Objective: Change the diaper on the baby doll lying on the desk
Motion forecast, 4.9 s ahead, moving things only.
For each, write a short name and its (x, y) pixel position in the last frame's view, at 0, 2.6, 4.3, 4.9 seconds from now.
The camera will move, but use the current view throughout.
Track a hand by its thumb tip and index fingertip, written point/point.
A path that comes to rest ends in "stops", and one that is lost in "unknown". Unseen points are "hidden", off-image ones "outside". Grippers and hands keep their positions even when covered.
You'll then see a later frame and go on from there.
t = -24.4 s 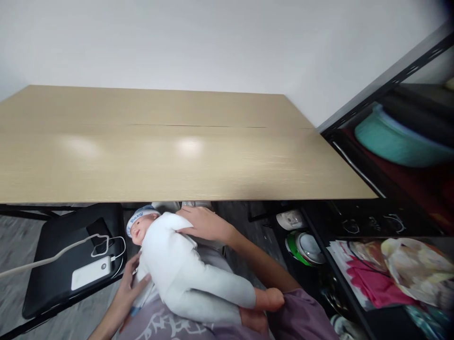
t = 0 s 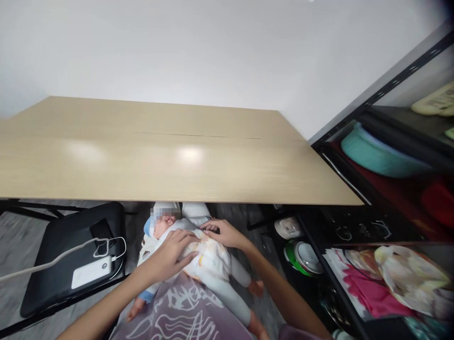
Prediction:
baby doll in white outfit: (193, 251) (180, 247) (181, 248) (178, 252)
left hand: (195, 254)/(201, 243) (215, 260)/(218, 242) (215, 267)/(222, 248) (207, 281)/(217, 258)
right hand: (203, 232)/(199, 230) (207, 216)/(215, 211) (219, 205)/(218, 207) (186, 225)/(187, 217)

